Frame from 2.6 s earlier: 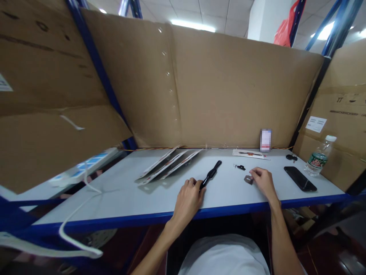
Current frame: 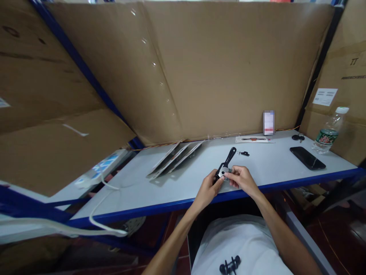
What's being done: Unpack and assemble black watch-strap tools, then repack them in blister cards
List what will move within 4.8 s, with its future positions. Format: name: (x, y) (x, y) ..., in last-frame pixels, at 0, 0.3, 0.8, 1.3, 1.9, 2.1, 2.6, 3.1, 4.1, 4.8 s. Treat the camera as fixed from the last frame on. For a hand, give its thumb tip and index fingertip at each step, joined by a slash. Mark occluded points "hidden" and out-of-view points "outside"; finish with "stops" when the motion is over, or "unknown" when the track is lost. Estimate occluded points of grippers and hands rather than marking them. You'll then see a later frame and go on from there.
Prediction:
black two-handled tool body: (223, 168) (223, 169) (224, 169) (216, 167) (219, 167) (220, 169) (222, 169) (224, 170) (223, 172) (216, 170)
left hand: (226, 176)/(222, 179) (224, 176)/(220, 181) (224, 175)/(220, 182) (219, 173)/(216, 177) (221, 174)/(218, 179) (225, 178)/(220, 178) (225, 177)/(221, 183) (226, 177)/(222, 185) (228, 176)/(224, 182) (220, 173)/(218, 181)
right hand: (224, 174)/(232, 179) (224, 174)/(231, 181) (224, 175)/(230, 179) (230, 171)/(234, 173) (226, 174)/(234, 176) (226, 172)/(233, 176) (224, 175)/(231, 181) (224, 174)/(231, 179) (225, 173)/(228, 181) (245, 156)/(243, 157)

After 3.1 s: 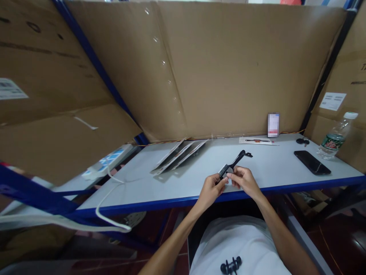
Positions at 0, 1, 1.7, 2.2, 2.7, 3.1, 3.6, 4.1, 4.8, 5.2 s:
black two-handled tool body: (228, 170) (226, 172) (219, 170) (219, 170) (219, 169) (219, 169) (214, 167) (215, 166) (217, 169) (217, 170)
flat steel blade: (225, 172) (226, 172) (222, 170) (222, 172) (221, 171) (221, 170) (217, 168) (219, 168) (220, 171) (221, 172)
small black clamp plate: (249, 154) (249, 154) (251, 155) (248, 155) (248, 155) (249, 159) (229, 161) (217, 167) (219, 170) (219, 171)
left hand: (230, 177)/(225, 185) (232, 176)/(228, 182) (224, 173)/(221, 181) (224, 171)/(223, 178) (224, 171)/(223, 178) (223, 170)/(222, 176) (217, 165)/(218, 175) (220, 166)/(220, 177) (221, 170)/(221, 178) (222, 171)/(222, 174)
right hand: (228, 174)/(234, 179) (228, 173)/(232, 181) (249, 157)/(246, 158) (251, 157)/(251, 155) (250, 157)/(250, 156) (250, 158)/(250, 158) (233, 162)/(235, 164) (218, 169)/(222, 174) (221, 178)/(221, 168) (222, 179)/(222, 170)

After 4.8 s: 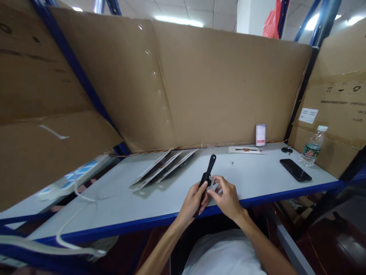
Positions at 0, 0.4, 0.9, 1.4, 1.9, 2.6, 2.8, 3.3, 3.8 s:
right hand: (209, 189)/(210, 179) (211, 190)/(211, 181) (210, 189)/(211, 182) (212, 186)/(213, 179) (212, 185)/(216, 190) (214, 184)/(214, 188) (212, 189)/(210, 180) stops

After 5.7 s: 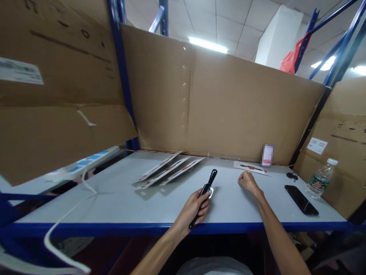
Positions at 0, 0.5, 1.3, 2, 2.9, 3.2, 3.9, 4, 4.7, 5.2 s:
black two-handled tool body: (206, 191) (206, 185) (219, 175) (218, 173) (218, 173) (219, 175) (218, 176) (217, 176) (219, 177) (219, 179)
flat steel blade: (210, 192) (210, 187) (222, 177) hidden (222, 174) hidden hidden hidden hidden hidden
small black clamp plate: (208, 191) (208, 184) (221, 174) (219, 173) (220, 172) hidden hidden hidden hidden (222, 178)
small silver screws: hidden (236, 173) (226, 168) (224, 176) (224, 169) hidden hidden hidden hidden hidden
left hand: (213, 191)/(207, 194) (212, 182)/(206, 186) (224, 176)/(219, 177) (224, 173)/(218, 176) (225, 176)/(218, 176) (225, 177)/(219, 177) (224, 178)/(219, 178) (224, 178)/(219, 178) (224, 180)/(220, 179) (224, 180)/(223, 180)

